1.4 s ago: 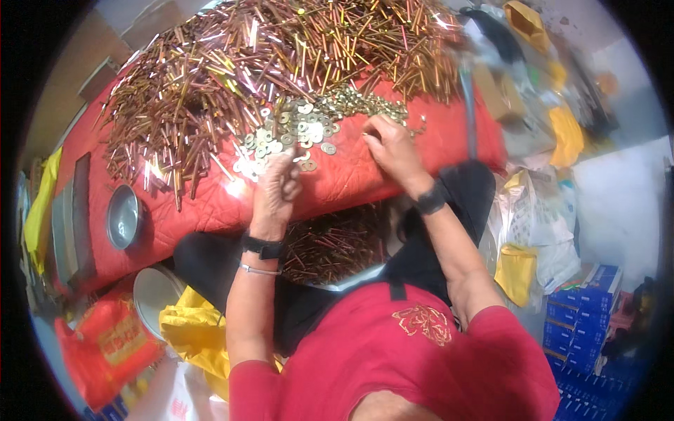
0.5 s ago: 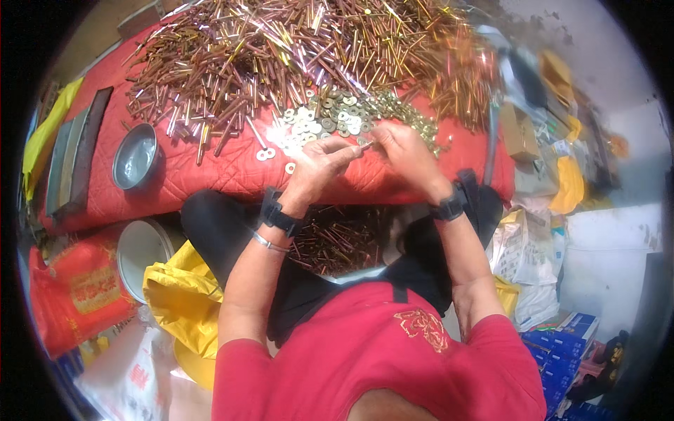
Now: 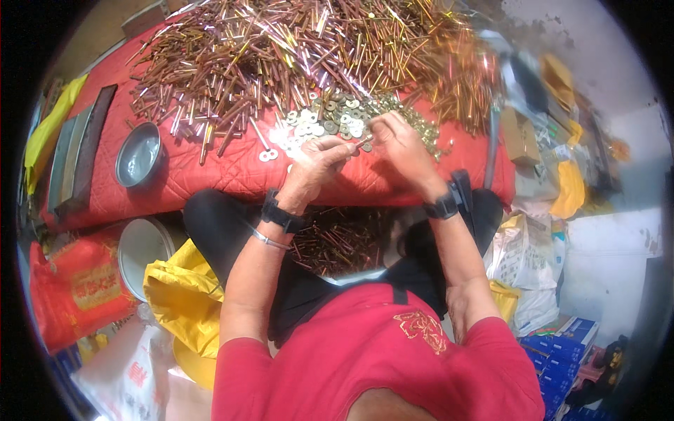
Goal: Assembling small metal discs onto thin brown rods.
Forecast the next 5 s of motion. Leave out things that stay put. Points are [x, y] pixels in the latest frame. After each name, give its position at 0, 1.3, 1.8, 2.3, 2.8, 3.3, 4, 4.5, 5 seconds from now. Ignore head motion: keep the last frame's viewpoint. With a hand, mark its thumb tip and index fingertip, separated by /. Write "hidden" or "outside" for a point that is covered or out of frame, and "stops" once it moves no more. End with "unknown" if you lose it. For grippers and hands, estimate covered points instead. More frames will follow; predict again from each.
copper-colored metal sleeve: hidden hidden hidden hidden [274, 121] [297, 117] [327, 134] stops
thin brown threaded rod: hidden hidden hidden hidden hidden [417, 104] [383, 139] [392, 138] [371, 148]
left hand: [353, 149]/[354, 155] [353, 150]/[355, 158] [356, 152]/[358, 160] [357, 155]/[359, 163] [280, 128]/[263, 128] [303, 121]/[305, 119] [334, 139]/[338, 139] stops
right hand: [371, 130]/[371, 128] [368, 140]/[365, 113] [365, 144]/[365, 117] [370, 146]/[363, 125] [415, 106]/[411, 99] [427, 106]/[425, 99] [390, 148]/[386, 139] [398, 138]/[400, 134] [379, 153]/[378, 147]

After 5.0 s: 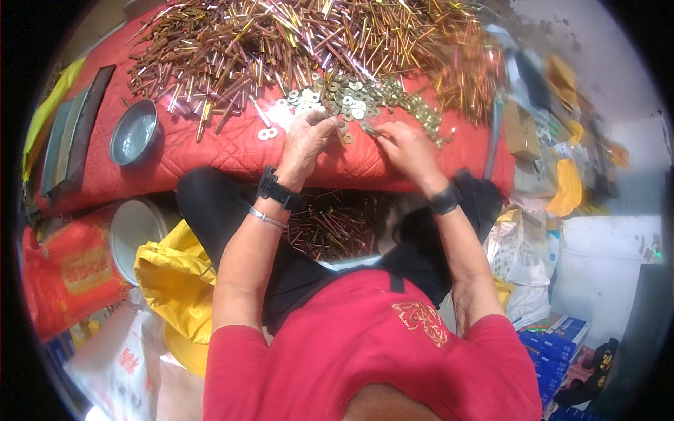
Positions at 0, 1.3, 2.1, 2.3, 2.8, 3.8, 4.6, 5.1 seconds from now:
copper-colored metal sleeve: [330, 116] [327, 112] [342, 123] [352, 126] [354, 128] [358, 134] [356, 137] [351, 135]
thin brown threaded rod: [373, 132] [353, 126] [349, 118] [362, 120] [364, 124] [369, 131] [362, 135] [359, 133]
left hand: [336, 119]/[338, 117] [329, 114]/[331, 109] [338, 120]/[341, 122] [349, 125]/[352, 128] [355, 125]/[356, 130] [357, 135]/[357, 139] [355, 137]/[353, 142] [347, 137]/[350, 142]
right hand: [381, 137]/[379, 131] [365, 131]/[361, 123] [384, 115]/[386, 108] [379, 112]/[371, 109] [375, 115]/[370, 115] [377, 116]/[377, 89] [372, 126]/[375, 98] [369, 122]/[370, 104]

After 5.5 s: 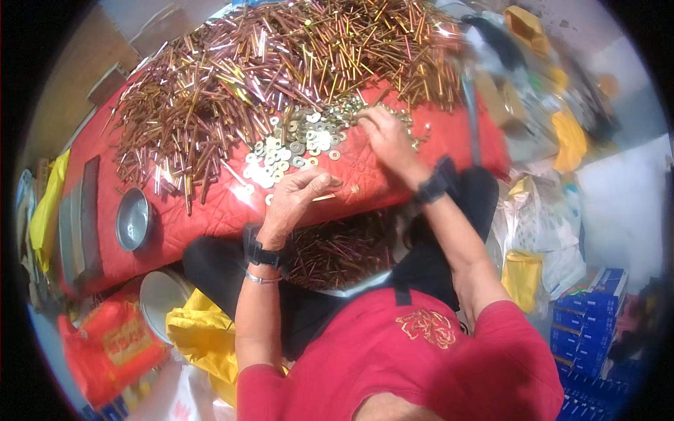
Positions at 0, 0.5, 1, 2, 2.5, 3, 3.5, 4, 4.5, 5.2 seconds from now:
shiny pinkish metal sleeve: [234, 173] [252, 165] [272, 158] [283, 154] [286, 155] [300, 165] [296, 158] [310, 161] [317, 165] [323, 170]
thin brown threaded rod: hidden hidden [350, 157] [321, 158] [319, 158] [308, 150] [298, 144] [321, 152] [328, 156] [333, 162]
left hand: [325, 176]/[329, 178] [243, 164]/[221, 166] [269, 153]/[270, 147] [276, 152]/[278, 145] [279, 154]/[280, 151] [305, 163]/[305, 160] [287, 160]/[301, 156] [309, 159]/[321, 164] [316, 162]/[325, 170] [324, 168]/[329, 177]
right hand: [363, 121]/[359, 115] [387, 108]/[385, 106] [355, 161]/[352, 154] [328, 171]/[334, 168] [330, 161]/[322, 153] [300, 143]/[301, 132] [373, 125]/[380, 116] [331, 149]/[325, 141] [336, 147]/[333, 147] [336, 143]/[329, 118]

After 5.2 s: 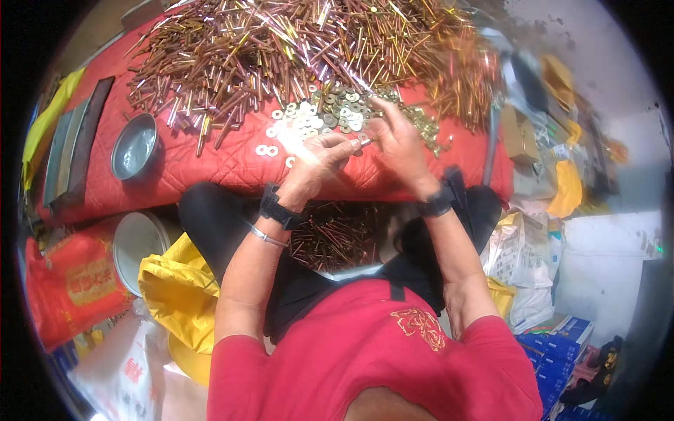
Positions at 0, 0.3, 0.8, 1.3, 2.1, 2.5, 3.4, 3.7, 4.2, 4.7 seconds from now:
bunch of copper-colored sleeves: hidden hidden hidden hidden hidden hidden hidden [243, 86] [274, 119] [293, 127]
left hand: [356, 144]/[356, 155] [356, 145]/[357, 155] [356, 146]/[355, 156] [355, 143]/[356, 157] [357, 148]/[359, 160] [361, 181]/[355, 179] [263, 86]/[253, 79] [260, 84]/[250, 87] [274, 95]/[280, 91] [297, 101]/[302, 97]
right hand: [373, 125]/[373, 100] [372, 126]/[372, 104] [370, 130]/[372, 105] [371, 134]/[370, 111] [372, 133]/[372, 112] [372, 170]/[359, 168] [426, 112]/[424, 105] [381, 141]/[379, 134] [371, 138]/[373, 139] [374, 143]/[375, 138]

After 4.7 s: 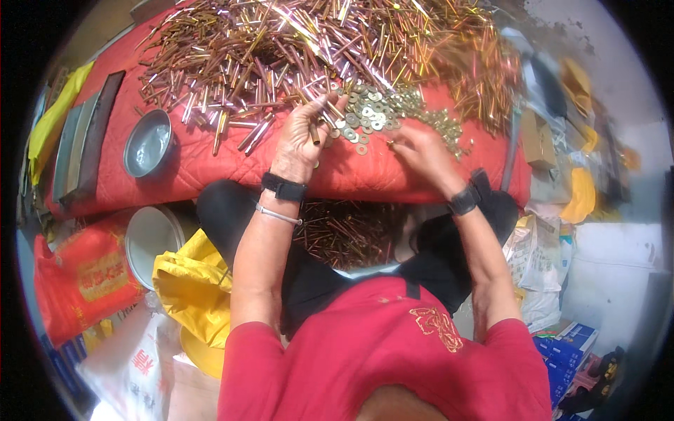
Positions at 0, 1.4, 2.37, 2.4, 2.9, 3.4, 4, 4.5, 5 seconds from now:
bunch of copper-colored sleeves: [314, 125] [330, 154] [345, 119] [346, 120] [355, 139] [354, 127] [359, 130] [367, 135] [361, 127]
shiny pinkish metal sleeve: [331, 107] [338, 135] [363, 126] [364, 126] [384, 134] [377, 130] [383, 137] [386, 149] [384, 137]
thin brown threaded rod: [392, 142] [356, 101] [377, 115] [378, 115] [396, 130] [387, 127] [394, 134] [397, 146] [395, 134]
left hand: [319, 98]/[324, 94] [330, 116]/[337, 113] [363, 122]/[367, 129] [365, 123]/[368, 130] [370, 133]/[375, 148] [371, 131]/[372, 142] [376, 136]/[373, 146] [381, 145]/[376, 156] [377, 138]/[374, 146]
right hand: [396, 145]/[397, 139] [351, 97]/[354, 88] [386, 113]/[382, 106] [385, 114]/[381, 105] [401, 123]/[393, 113] [395, 124]/[392, 119] [400, 127]/[395, 123] [401, 135]/[402, 153] [400, 118]/[398, 129]

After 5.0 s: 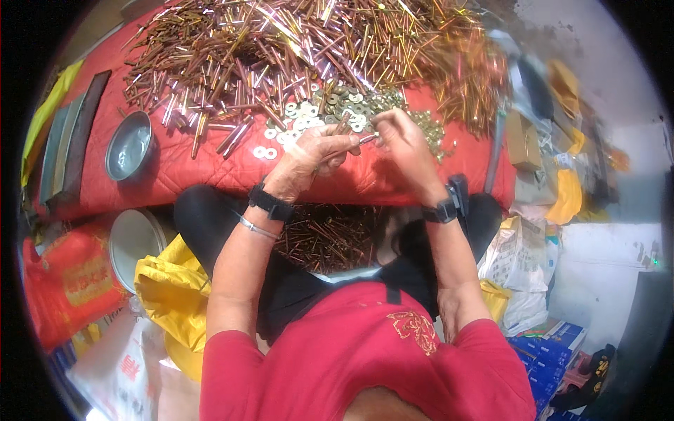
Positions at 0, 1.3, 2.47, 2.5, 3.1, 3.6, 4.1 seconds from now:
bunch of copper-colored sleeves: [339, 129] [338, 131] [346, 134] [342, 130] [310, 139] [309, 141] [310, 148]
shiny pinkish metal sleeve: [363, 140] [363, 143] [356, 209] [354, 214] hidden hidden hidden
thin brown threaded rod: [374, 137] [375, 137] [373, 210] [369, 215] hidden hidden hidden
thin brown threaded rod: hidden hidden [403, 94] [403, 94] [401, 111] [365, 135] [360, 127]
left hand: [356, 141]/[352, 149] [354, 143]/[353, 152] [358, 147]/[357, 160] [355, 142]/[355, 157] [307, 114]/[320, 121] [308, 109]/[320, 119] [321, 115]/[329, 115]
right hand: [380, 121]/[378, 132] [379, 132]/[378, 137] [401, 103]/[407, 107] [403, 98]/[411, 100] [401, 114]/[401, 114] [371, 142]/[373, 140] [371, 141]/[370, 137]

